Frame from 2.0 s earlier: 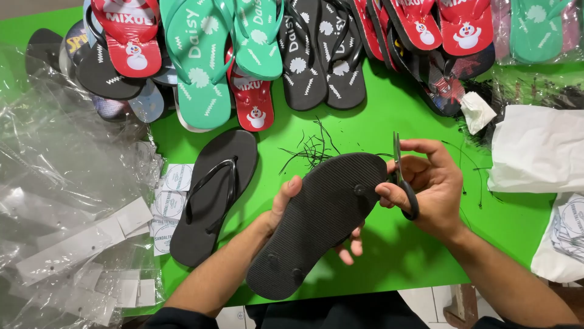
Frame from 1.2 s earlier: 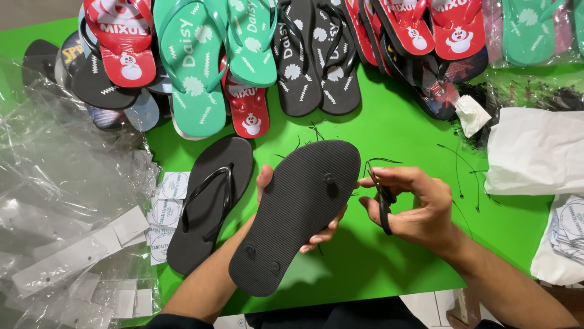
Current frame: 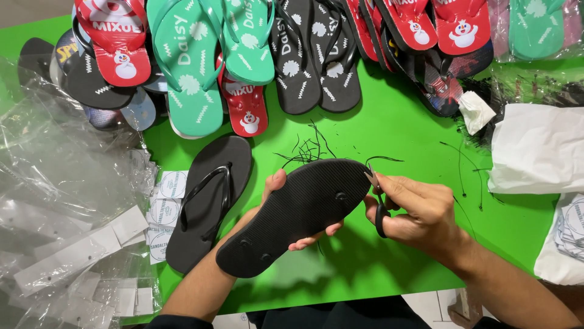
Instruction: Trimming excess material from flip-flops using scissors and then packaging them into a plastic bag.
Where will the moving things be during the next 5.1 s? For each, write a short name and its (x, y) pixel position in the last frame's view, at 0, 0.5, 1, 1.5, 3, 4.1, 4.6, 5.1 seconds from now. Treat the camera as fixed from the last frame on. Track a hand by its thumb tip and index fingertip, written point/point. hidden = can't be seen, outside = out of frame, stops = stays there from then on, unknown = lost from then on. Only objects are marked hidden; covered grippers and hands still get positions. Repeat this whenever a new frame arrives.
plain black flip-flop: (297, 213) (296, 211) (295, 212) (296, 213) (280, 212) (277, 213) (274, 213) (272, 214)
black-handled scissors: (379, 196) (377, 194) (376, 192) (376, 193) (371, 198) (369, 199) stops
left hand: (279, 165)/(342, 211) (283, 164)/(342, 209) (281, 163)/(342, 209) (283, 166)/(341, 213) (283, 167)/(329, 212) (283, 168)/(327, 217) (278, 168)/(323, 209) (280, 165)/(323, 202)
right hand: (368, 193)/(368, 180) (369, 192)/(368, 180) (368, 191)/(366, 176) (365, 189)/(367, 175) (360, 196)/(362, 185) (360, 200)/(358, 190) (360, 203)/(360, 192) (359, 205)/(359, 194)

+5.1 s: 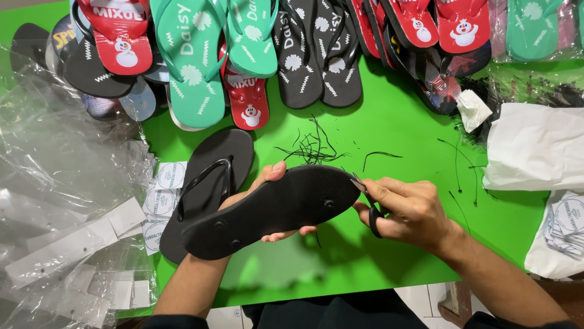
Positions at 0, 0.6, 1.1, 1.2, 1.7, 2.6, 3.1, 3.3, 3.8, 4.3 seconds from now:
left hand: (282, 160)/(323, 197) (278, 165)/(317, 197) (280, 164)/(316, 191) (278, 165)/(314, 191) (281, 167)/(315, 187) (278, 172)/(308, 187) (278, 173)/(305, 185) (277, 174)/(302, 185) (274, 179)/(296, 188) (273, 184)/(293, 193)
right hand: (360, 200)/(361, 190) (363, 200)/(363, 193) (363, 202)/(359, 193) (363, 202)/(359, 193) (362, 204)/(358, 195) (364, 207)/(356, 195) (364, 208)/(353, 195) (365, 207)/(354, 194) (367, 196)/(359, 186) (368, 202)/(362, 154)

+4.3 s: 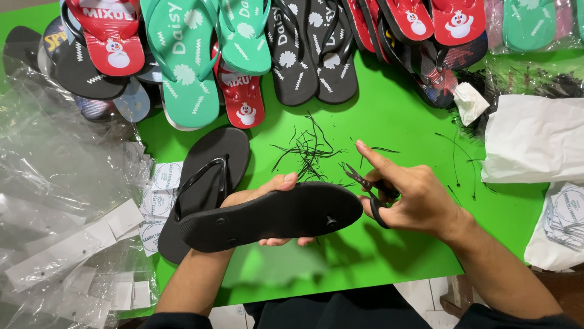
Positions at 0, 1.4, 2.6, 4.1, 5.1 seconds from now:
plain black flip-flop: (272, 215) (291, 157) (271, 151) stops
black-handled scissors: (369, 188) (408, 153) (379, 177) (370, 175) (368, 175)
left hand: (270, 182)/(290, 190) (300, 170)/(315, 180) (300, 163)/(293, 140) (308, 166)/(304, 144) (306, 163)/(307, 156)
right hand: (365, 197)/(358, 149) (385, 157)/(391, 128) (359, 188)/(368, 160) (356, 178)/(361, 165) (359, 176)/(358, 162)

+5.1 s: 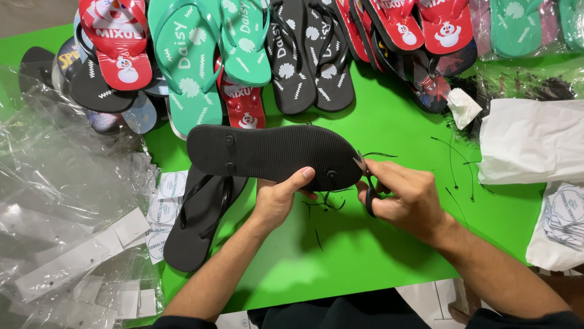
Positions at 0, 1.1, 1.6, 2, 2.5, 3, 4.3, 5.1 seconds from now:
plain black flip-flop: (276, 156) (276, 160) (277, 161) (278, 161) (279, 163) (279, 158) (253, 158) (256, 156)
black-handled scissors: (369, 178) (371, 185) (370, 187) (370, 187) (373, 187) (373, 184) (353, 164) (355, 173)
left hand: (308, 168)/(310, 162) (311, 172)/(309, 172) (315, 176)/(310, 178) (315, 177)/(311, 177) (317, 180)/(315, 178) (314, 174)/(312, 169) (299, 164)/(288, 181) (300, 166)/(289, 184)
right hand: (360, 180)/(359, 166) (364, 186)/(361, 174) (363, 187)/(360, 173) (363, 187)/(360, 172) (368, 186)/(364, 172) (364, 184)/(363, 172) (346, 165)/(338, 153) (349, 176)/(343, 159)

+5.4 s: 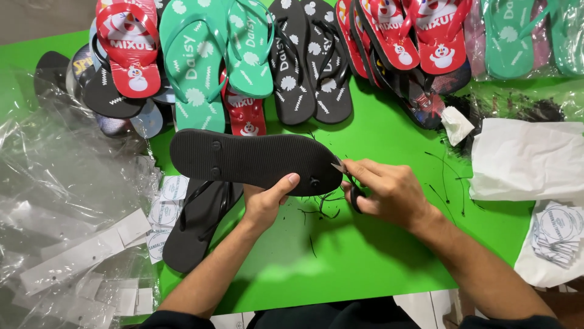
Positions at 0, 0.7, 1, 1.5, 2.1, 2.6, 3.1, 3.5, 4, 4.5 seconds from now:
plain black flip-flop: (257, 162) (260, 163) (263, 162) (267, 163) (268, 164) stops
left hand: (295, 173)/(287, 189) (296, 174)/(291, 188) (297, 174)/(291, 185) (300, 175)/(292, 186) (304, 178)/(295, 187) (304, 179)/(297, 188) (305, 181)/(295, 189) (306, 182)/(297, 191) stops
right hand: (347, 182)/(341, 164) (348, 185)/(343, 168) (349, 184)/(345, 167) (352, 180)/(348, 164) (358, 179)/(353, 166) (360, 185)/(351, 166) (359, 184)/(354, 170) (358, 186)/(352, 166) (358, 189)/(352, 169) (360, 191)/(352, 169)

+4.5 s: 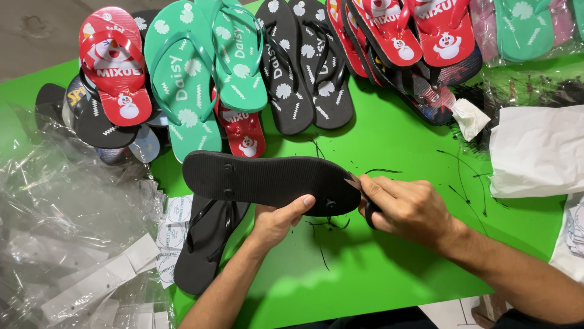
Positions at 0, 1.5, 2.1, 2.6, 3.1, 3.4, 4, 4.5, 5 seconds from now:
left hand: (311, 195)/(302, 210) (315, 195)/(300, 220) (316, 198)/(299, 221) (317, 199)/(301, 220) (313, 201)/(307, 205) (314, 208)/(314, 186) (317, 210)/(316, 185) (314, 205)/(312, 182) (316, 195)/(314, 187)

